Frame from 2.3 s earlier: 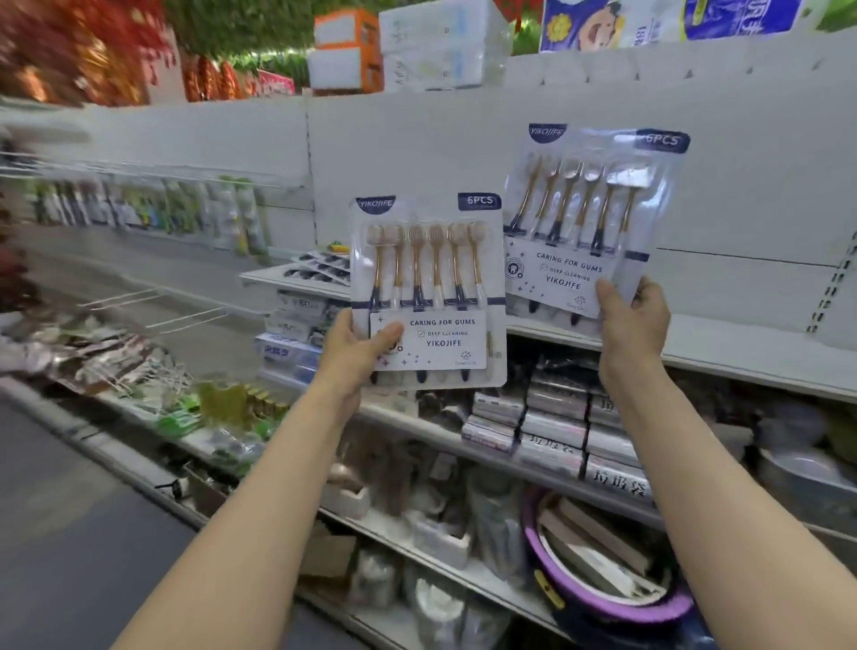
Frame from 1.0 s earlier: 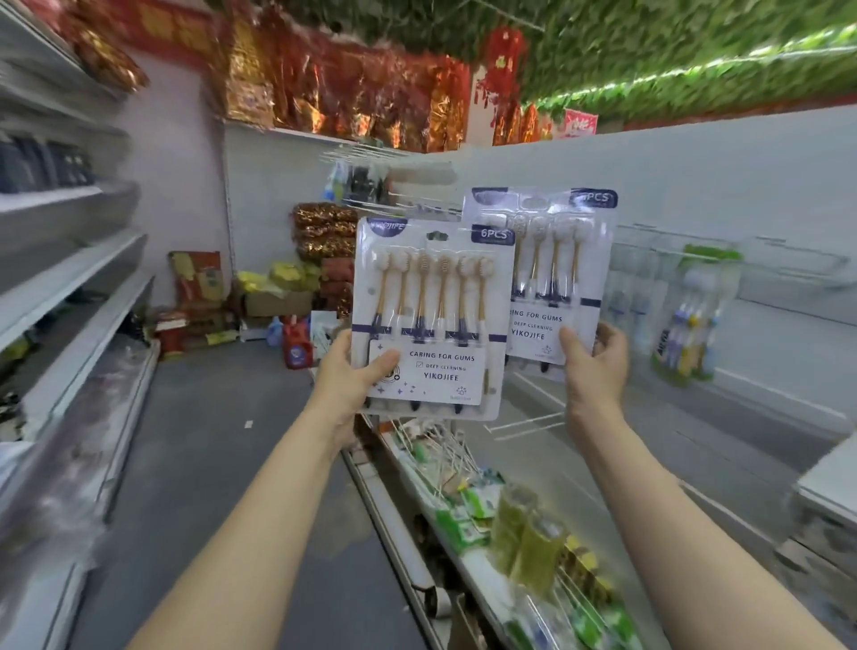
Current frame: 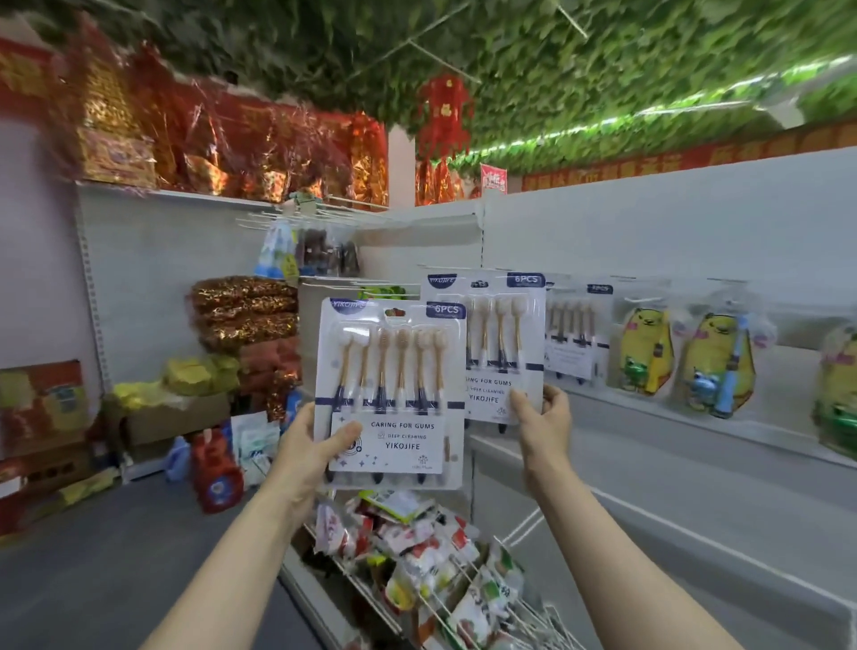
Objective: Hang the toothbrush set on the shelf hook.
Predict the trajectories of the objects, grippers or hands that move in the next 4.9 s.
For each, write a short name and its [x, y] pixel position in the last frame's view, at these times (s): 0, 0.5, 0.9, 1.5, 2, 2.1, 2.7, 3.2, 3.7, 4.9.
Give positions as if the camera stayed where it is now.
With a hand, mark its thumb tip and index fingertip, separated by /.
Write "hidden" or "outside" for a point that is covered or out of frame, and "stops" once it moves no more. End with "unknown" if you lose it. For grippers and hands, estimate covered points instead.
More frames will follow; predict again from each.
six-piece toothbrush set: [391, 393] [364, 349] [362, 330] [384, 344] [408, 338] [411, 333] [429, 326] [436, 325] [436, 324] hidden
six-piece toothbrush set: [490, 346] [450, 332] [449, 331] [449, 321] [449, 321] hidden hidden hidden hidden hidden
left hand: [368, 423]/[344, 398] [343, 370]/[340, 359] [341, 347]/[344, 335] [361, 354]/[372, 346] [392, 356]/[397, 345] [395, 355]/[399, 345] [411, 348]/[410, 343] [417, 347]/[415, 341] [415, 349]/[409, 344] outside
right hand: [512, 391]/[533, 384] [449, 361]/[468, 357] [443, 359]/[460, 357] [455, 339]/[472, 345] [432, 305]/[443, 305] [433, 301]/[443, 300] [449, 294]/[460, 294] [455, 299]/[473, 299] [457, 306]/[483, 308] unknown

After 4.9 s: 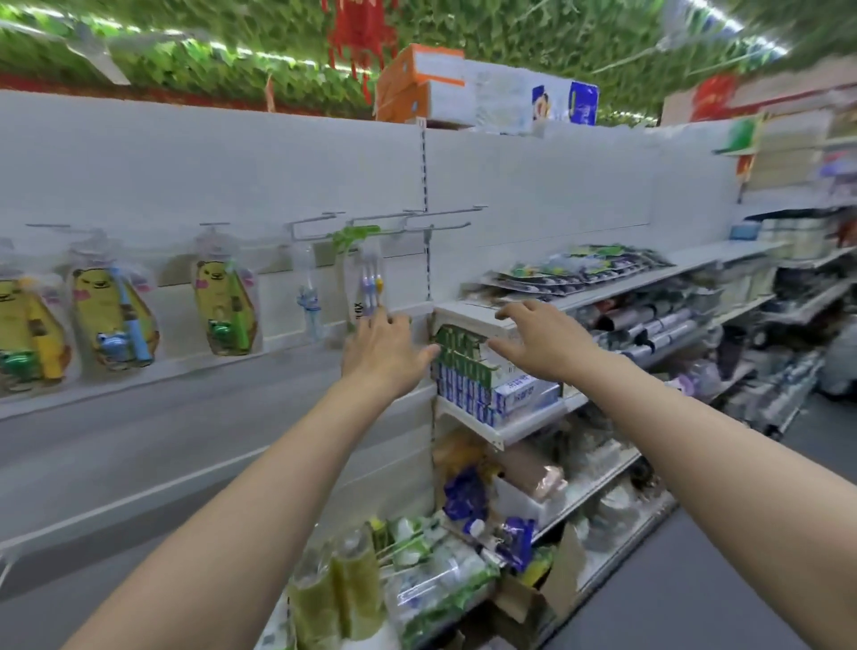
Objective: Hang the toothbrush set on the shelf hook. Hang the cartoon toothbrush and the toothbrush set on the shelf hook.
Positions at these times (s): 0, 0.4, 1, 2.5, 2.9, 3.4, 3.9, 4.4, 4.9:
green cartoon bear toothbrush pack: hidden hidden [650, 236] [625, 237] [637, 225] [652, 225] [670, 237] [675, 250] [679, 289]
six-piece toothbrush set: hidden hidden [680, 236] [647, 253] [651, 252] [659, 248] [675, 233] [697, 219] [671, 250]
left hand: [438, 344]/[403, 321] [562, 282]/[534, 268] [649, 262]/[622, 254] [630, 240]/[609, 238] [638, 235]/[628, 230] [656, 239]/[644, 232] [673, 249]/[666, 243] [684, 261]/[671, 256] [700, 316]/[683, 305]
right hand: [486, 338]/[498, 312] [595, 280]/[601, 263] [673, 260]/[669, 247] [651, 251]/[640, 252] [658, 248]/[642, 260] [669, 251]/[645, 253] [679, 244]/[672, 237] [698, 238]/[692, 229] [679, 269]/[661, 257]

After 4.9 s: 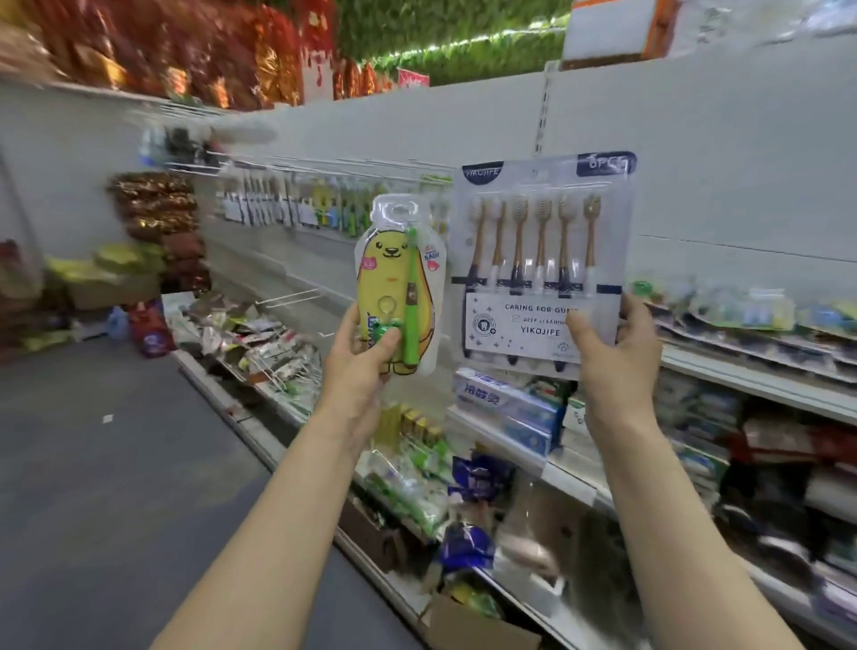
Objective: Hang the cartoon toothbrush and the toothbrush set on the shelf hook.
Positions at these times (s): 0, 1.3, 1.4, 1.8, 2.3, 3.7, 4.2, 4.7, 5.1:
green cartoon bear toothbrush pack: [398, 285] [151, 208] [144, 199] [158, 193] [183, 188] [181, 200] [203, 204] [262, 204] [289, 202]
six-piece toothbrush set: [538, 261] [222, 211] [215, 205] [223, 200] [243, 200] [251, 200] [251, 200] [251, 200] hidden
left hand: [398, 336]/[374, 300] [146, 224]/[142, 208] [140, 217]/[137, 202] [157, 210]/[154, 200] [180, 200]/[183, 192] [180, 217]/[189, 209] [202, 222]/[207, 211] [263, 222]/[269, 220] [289, 220]/[293, 217]
right hand: [568, 310]/[600, 286] [216, 220]/[228, 212] [207, 214]/[218, 207] [209, 209]/[222, 203] [224, 205]/[242, 203] [185, 186]/[195, 190] [211, 192]/[214, 193] [268, 188]/[269, 189] [298, 185]/[299, 185]

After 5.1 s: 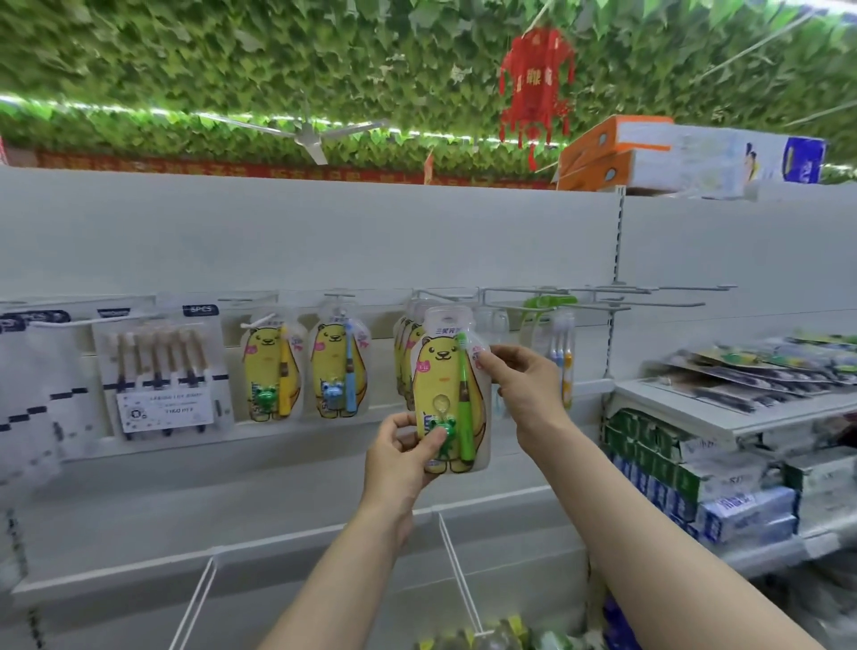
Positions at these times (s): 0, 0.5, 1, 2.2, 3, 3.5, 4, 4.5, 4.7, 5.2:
green cartoon bear toothbrush pack: [450, 390] [449, 377] [440, 371] [437, 365] [437, 365] [437, 365] hidden hidden hidden hidden
left hand: [444, 429]/[429, 419] [445, 420]/[431, 406] [438, 407]/[426, 395] [430, 415]/[396, 399] [673, 490]/[613, 447] outside outside outside outside outside
right hand: [479, 349]/[483, 348] [479, 346]/[479, 344] [466, 344]/[465, 343] [473, 356]/[484, 345] [761, 487]/[734, 438] outside outside outside outside outside

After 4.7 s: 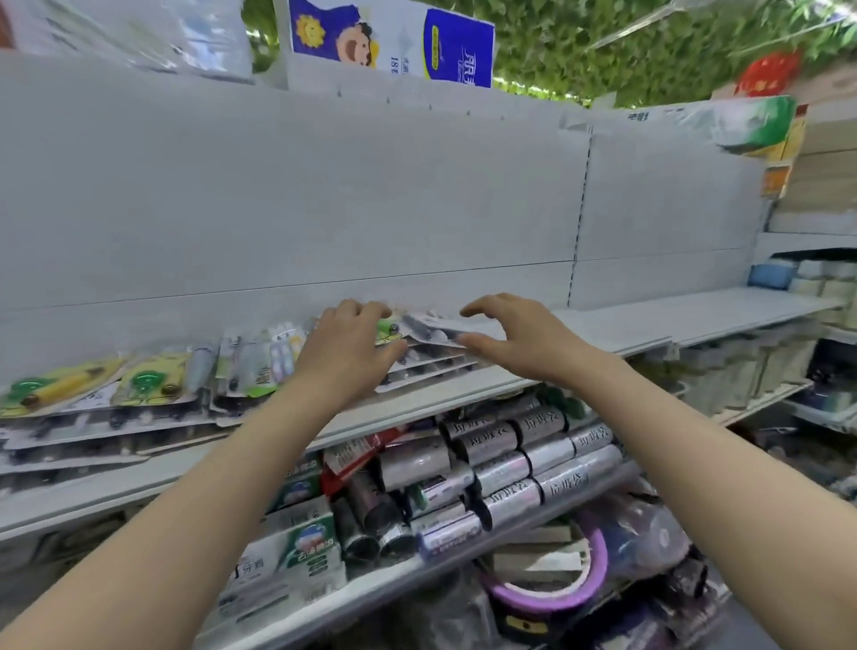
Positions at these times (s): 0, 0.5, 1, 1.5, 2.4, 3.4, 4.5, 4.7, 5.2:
green cartoon bear toothbrush pack: [386, 328] [384, 322] [382, 315] [360, 320] [340, 301] outside hidden hidden hidden
six-piece toothbrush set: [442, 331] [442, 331] [439, 331] [433, 328] [456, 265] [246, 376] hidden hidden hidden
left hand: [405, 342]/[387, 311] [434, 317]/[406, 306] [408, 309]/[377, 323] [379, 322]/[350, 324] [360, 325]/[337, 319] outside unknown
right hand: [461, 337]/[464, 312] [499, 311]/[493, 304] [470, 323]/[475, 327] [460, 323]/[464, 301] [492, 283]/[489, 265] [337, 395]/[340, 354] unknown

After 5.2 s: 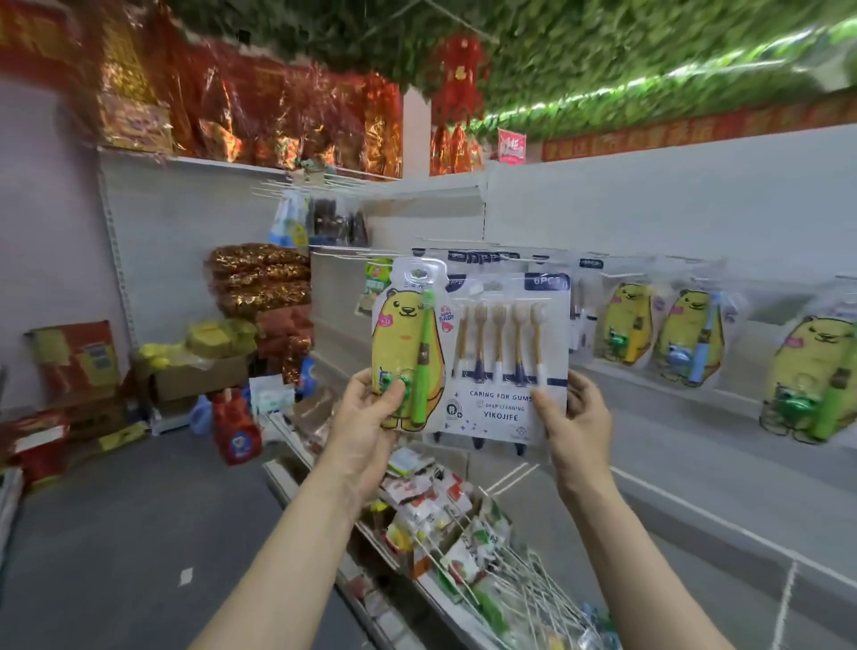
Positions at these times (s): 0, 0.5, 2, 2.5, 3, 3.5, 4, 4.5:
green cartoon bear toothbrush pack: [411, 347] [396, 319] [470, 301] [475, 306] [490, 328] [588, 369] [755, 390] [804, 377]
six-piece toothbrush set: [503, 359] [458, 328] [528, 309] [539, 307] [531, 306] stops
left hand: [404, 388]/[392, 371] [390, 347]/[386, 337] [463, 326]/[462, 313] [468, 331]/[466, 320] [477, 355]/[478, 344] [567, 406]/[572, 392] [721, 431]/[725, 421] [767, 416]/[764, 406]
right hand: [535, 389]/[557, 370] [478, 349]/[492, 338] [541, 327]/[560, 321] [555, 328]/[573, 321] [540, 311]/[542, 314] [620, 345]/[627, 344] [814, 356]/[837, 357] outside

